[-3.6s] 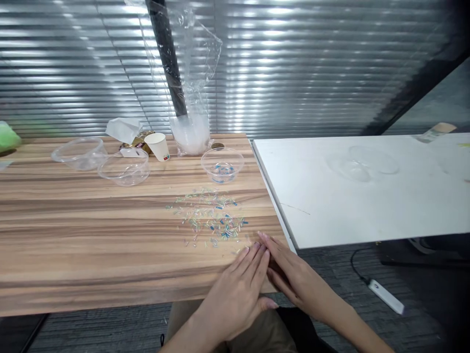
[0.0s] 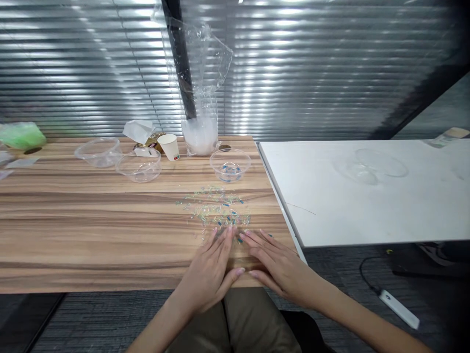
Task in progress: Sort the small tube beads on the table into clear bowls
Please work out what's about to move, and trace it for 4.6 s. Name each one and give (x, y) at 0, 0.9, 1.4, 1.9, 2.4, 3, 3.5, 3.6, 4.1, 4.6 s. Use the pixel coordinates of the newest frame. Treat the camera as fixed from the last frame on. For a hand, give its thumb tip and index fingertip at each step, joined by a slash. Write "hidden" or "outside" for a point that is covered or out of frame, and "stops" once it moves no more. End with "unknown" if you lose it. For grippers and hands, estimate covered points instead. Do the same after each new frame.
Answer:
left hand: (241, 269)/(235, 232) (223, 286)/(227, 255) (233, 286)/(234, 251) (235, 290)/(238, 259) (267, 289)/(261, 252) (281, 284)/(274, 244) (227, 258)/(222, 226) (229, 259)/(225, 227) (223, 260)/(225, 230) (214, 249)/(218, 223)
right hand: (252, 272)/(240, 246) (267, 281)/(252, 263) (259, 290)/(240, 266) (254, 288)/(238, 259) (273, 266)/(264, 235) (284, 264)/(275, 232) (240, 281)/(233, 245) (236, 284)/(228, 248) (241, 269)/(238, 237) (208, 290)/(211, 245)

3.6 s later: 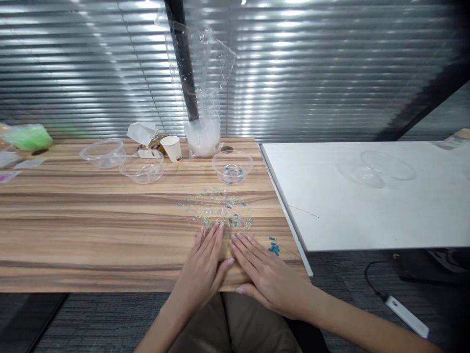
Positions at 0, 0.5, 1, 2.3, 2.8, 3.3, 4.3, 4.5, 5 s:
left hand: (231, 262)/(228, 230) (225, 263)/(227, 233) (216, 251)/(220, 225) (219, 251)/(224, 225) (221, 250)/(225, 224) (225, 250)/(228, 224) (237, 271)/(245, 243) (249, 276)/(255, 248) (271, 282)/(273, 247)
right hand: (238, 288)/(231, 251) (244, 272)/(240, 239) (210, 293)/(213, 248) (235, 266)/(233, 237) (230, 262)/(230, 238) (231, 261)/(231, 236) (252, 281)/(239, 260) (257, 281)/(244, 262) (272, 278)/(257, 259)

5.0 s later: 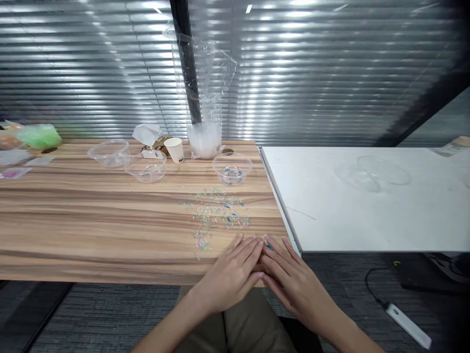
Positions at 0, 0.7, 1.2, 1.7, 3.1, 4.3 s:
left hand: (265, 277)/(268, 245) (260, 278)/(264, 244) (254, 278)/(256, 248) (253, 278)/(256, 249) (253, 277)/(257, 252) (252, 277)/(258, 256)
right hand: (266, 274)/(253, 256) (268, 268)/(253, 251) (260, 266)/(247, 252) (259, 264)/(248, 253) (259, 269)/(248, 259) (259, 271)/(248, 260)

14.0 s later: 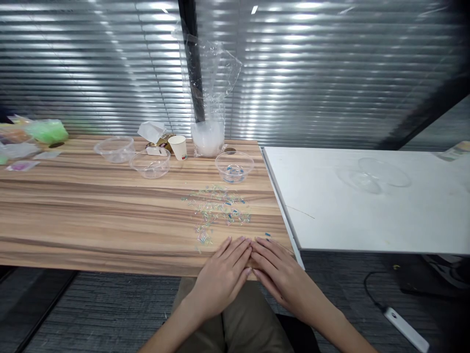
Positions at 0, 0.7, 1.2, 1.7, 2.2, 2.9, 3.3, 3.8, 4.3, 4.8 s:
bunch of blue tube beads: (267, 235) (267, 235) (267, 235) (267, 235) (262, 246) (262, 246) (257, 253) (255, 245) (252, 238) (250, 231)
right hand: (259, 270)/(246, 255) (259, 271)/(246, 255) (259, 273)/(245, 255) (259, 272)/(245, 255) (271, 269)/(255, 252) (264, 265)/(266, 236) (254, 266)/(251, 235) (247, 265)/(240, 232) (244, 259)/(238, 226) (251, 265)/(243, 234)

